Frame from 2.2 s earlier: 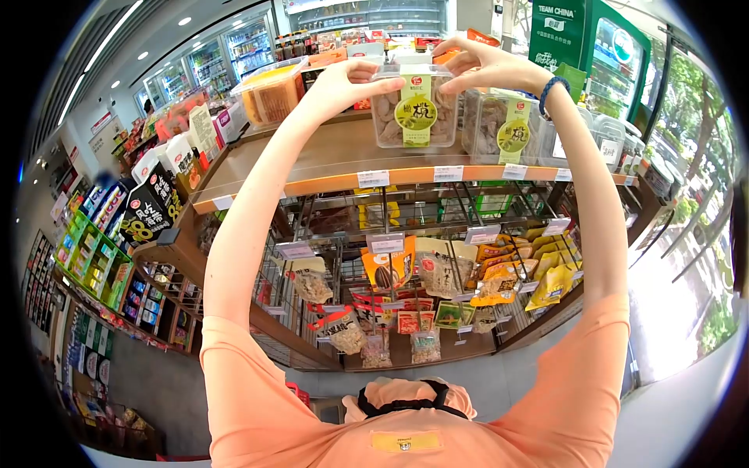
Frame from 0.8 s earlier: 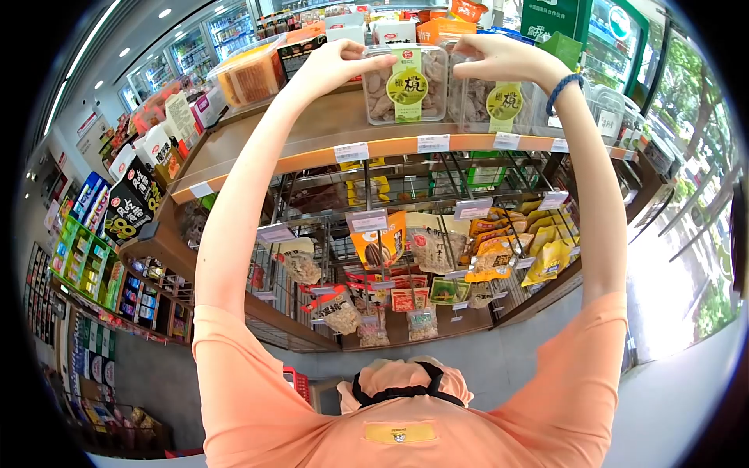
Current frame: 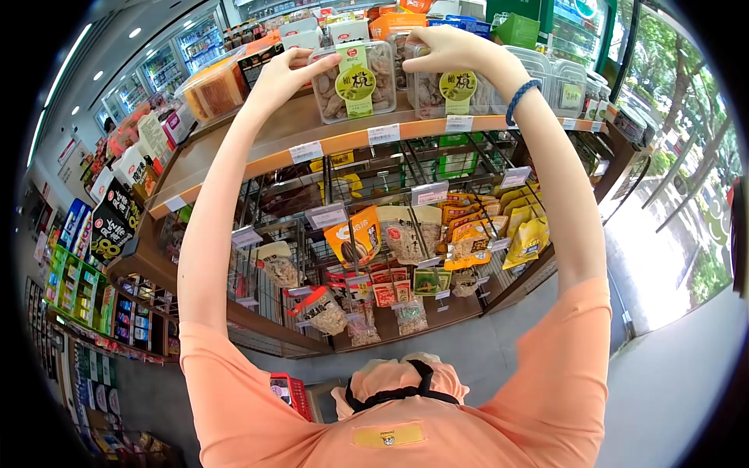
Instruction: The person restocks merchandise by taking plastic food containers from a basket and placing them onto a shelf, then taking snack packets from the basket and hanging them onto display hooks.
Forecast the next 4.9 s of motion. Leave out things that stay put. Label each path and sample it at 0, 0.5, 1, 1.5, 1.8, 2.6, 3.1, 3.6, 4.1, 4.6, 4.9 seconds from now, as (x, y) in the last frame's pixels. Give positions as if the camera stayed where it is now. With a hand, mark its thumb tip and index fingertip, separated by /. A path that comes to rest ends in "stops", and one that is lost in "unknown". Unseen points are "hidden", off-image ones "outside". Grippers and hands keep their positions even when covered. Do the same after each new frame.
clear container with green label: (355, 82) (345, 84) (337, 91) stops
clear container with pink label: hidden hidden (268, 398) (268, 398) (268, 398) (263, 390) (265, 390) (250, 393) (241, 405) (226, 363) (174, 220)
left hand: (331, 62)/(312, 57) (330, 70)/(297, 51) (280, 344)/(271, 306) (309, 427)/(311, 423) (290, 415)/(292, 414) (269, 397)/(262, 400) (270, 398)/(264, 400) (258, 404)/(247, 401) (241, 423)/(227, 401) (214, 381)/(194, 337) (144, 220)/(144, 162)
right hand: (409, 66)/(415, 42) (393, 71)/(393, 44) (376, 333)/(359, 334) (331, 413)/(327, 410) (299, 403)/(297, 399) (270, 385)/(258, 376) (274, 384)/(263, 380) (264, 387)/(249, 380) (264, 406)/(249, 387) (269, 384)/(248, 333) (215, 188)/(206, 127)

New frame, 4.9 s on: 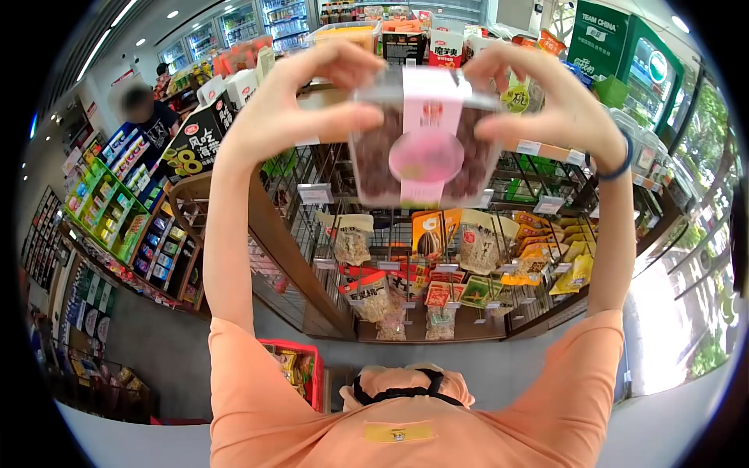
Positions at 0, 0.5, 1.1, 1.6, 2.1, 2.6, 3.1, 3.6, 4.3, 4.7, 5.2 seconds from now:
clear container with pink label: (426, 140) (433, 74) (436, 86) stops
left hand: (373, 125)/(376, 71) (407, 51)/(398, 37) (413, 61)/(409, 51) (415, 62)/(409, 48) (278, 185)/(274, 148) (294, 385)/(295, 381) (275, 368)/(274, 373) (268, 361)/(269, 371) (266, 362)/(266, 369) (271, 368)/(269, 372) (265, 383)/(249, 374)
right hand: (489, 134)/(477, 81) (466, 58)/(460, 36) (467, 73)/(463, 57) (470, 73)/(463, 55) (483, 141)/(469, 117) (307, 356)/(303, 353) (285, 360)/(284, 354) (271, 352)/(270, 340) (276, 352)/(277, 345) (278, 353)/(278, 348) (265, 362)/(262, 339)

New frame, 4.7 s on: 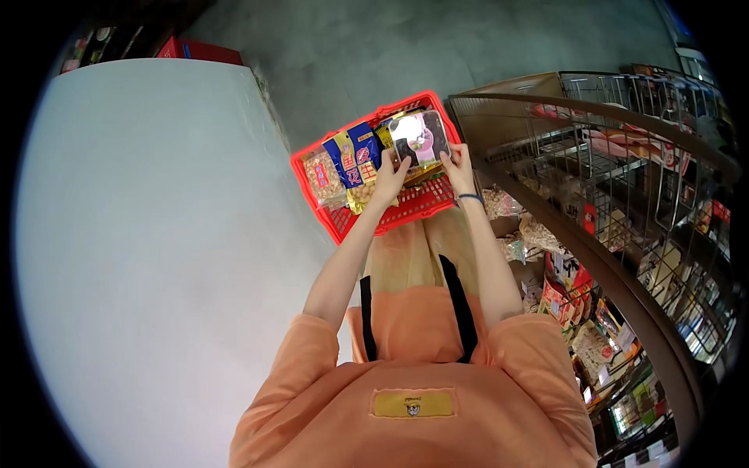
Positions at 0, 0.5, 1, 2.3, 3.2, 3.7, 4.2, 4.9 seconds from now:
clear container with pink label: (419, 138) (446, 227) (517, 371) hidden hidden hidden hidden hidden
left hand: (409, 157)/(398, 148) (414, 264)/(402, 209) (487, 406)/(518, 358) unknown
right hand: (440, 154)/(446, 148) (457, 258)/(491, 211) (506, 396)/(545, 366) unknown

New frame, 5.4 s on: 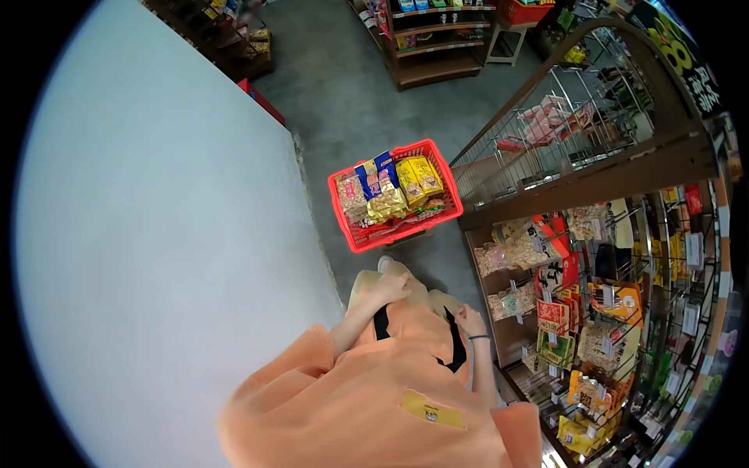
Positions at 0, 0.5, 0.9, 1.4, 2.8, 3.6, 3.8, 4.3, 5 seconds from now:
yellow almond snack packet: (410, 184) (410, 184) (410, 184) (408, 182) (494, 273) (621, 291) (632, 276) (664, 252) (664, 245)
left hand: (409, 291)/(408, 277) (413, 226)/(420, 226) (416, 206)/(418, 205) (411, 204)/(412, 207) (493, 258)/(501, 247) (635, 275)/(635, 271) (647, 258)/(646, 255) (678, 235)/(680, 227) (667, 227)/(680, 227)
right hand: (453, 313)/(460, 305) (420, 212)/(420, 209) (409, 160)/(411, 156) (405, 164)/(409, 161) (512, 285)/(513, 290) (639, 296)/(637, 299) (650, 275)/(647, 278) (676, 256)/(673, 259) (685, 252)/(681, 257)

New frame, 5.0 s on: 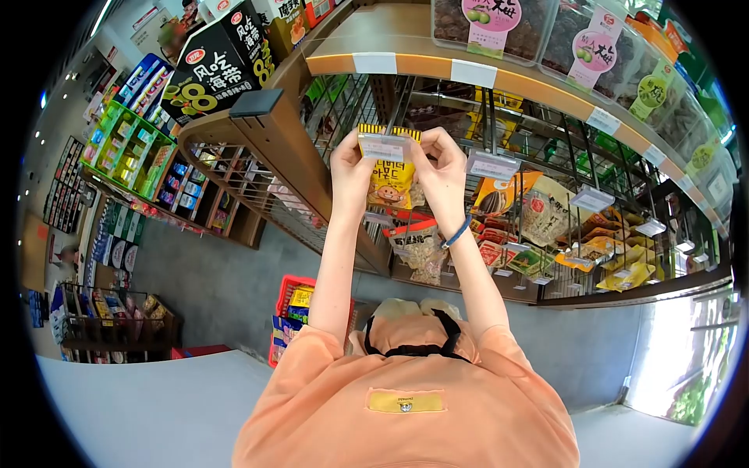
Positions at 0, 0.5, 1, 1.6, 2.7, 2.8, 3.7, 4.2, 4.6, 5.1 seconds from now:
yellow almond snack packet: (390, 170) (401, 132) (417, 108) (407, 101) hidden hidden hidden hidden hidden (417, 101)
yellow almond snack packet: (302, 297) (302, 297) (302, 297) (302, 297) (302, 297) (302, 297) (300, 298) (300, 303) (299, 297) (333, 287)
left hand: (376, 154)/(382, 134) (393, 111)/(391, 105) (401, 76)/(406, 75) (416, 141)/(384, 111) (333, 328)/(332, 323) (323, 318)/(323, 314) (305, 301)/(306, 303) (304, 309)/(307, 310) (301, 303)/(301, 303) (339, 282)/(335, 280)
right hand: (403, 143)/(412, 147) (416, 107)/(422, 112) (423, 79)/(429, 80) (422, 113)/(442, 99) (346, 321)/(344, 317) (340, 319)/(337, 315) (304, 299)/(301, 289) (300, 295)/(303, 290) (304, 284)/(304, 283) (347, 281)/(352, 277)

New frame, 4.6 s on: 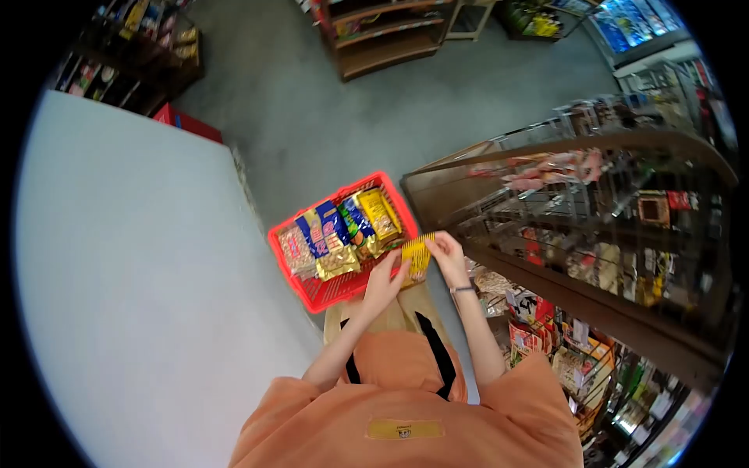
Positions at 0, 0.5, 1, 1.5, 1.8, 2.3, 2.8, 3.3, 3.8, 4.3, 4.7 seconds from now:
yellow almond snack packet: (414, 259) (511, 358) (589, 406) (633, 393) (643, 394) (645, 385) (648, 369) (671, 335) (669, 325) (675, 322) (675, 322)
left hand: (408, 264)/(403, 257) (519, 358)/(517, 351) (609, 398)/(611, 388) (651, 380)/(655, 372) (662, 379)/(667, 375) (660, 367)/(664, 362) (669, 360)/(669, 349) (687, 332)/(688, 324) (689, 320)/(693, 305) (574, 397)/(583, 388) (406, 296)/(409, 289)
right hand: (426, 242)/(426, 240) (523, 361)/(527, 360) (604, 402)/(603, 401) (648, 393)/(643, 391) (658, 394)/(655, 391) (661, 390)/(661, 388) (669, 371)/(665, 368) (686, 339)/(685, 332) (687, 328)/(687, 324) (607, 378)/(612, 375) (411, 309)/(409, 304)

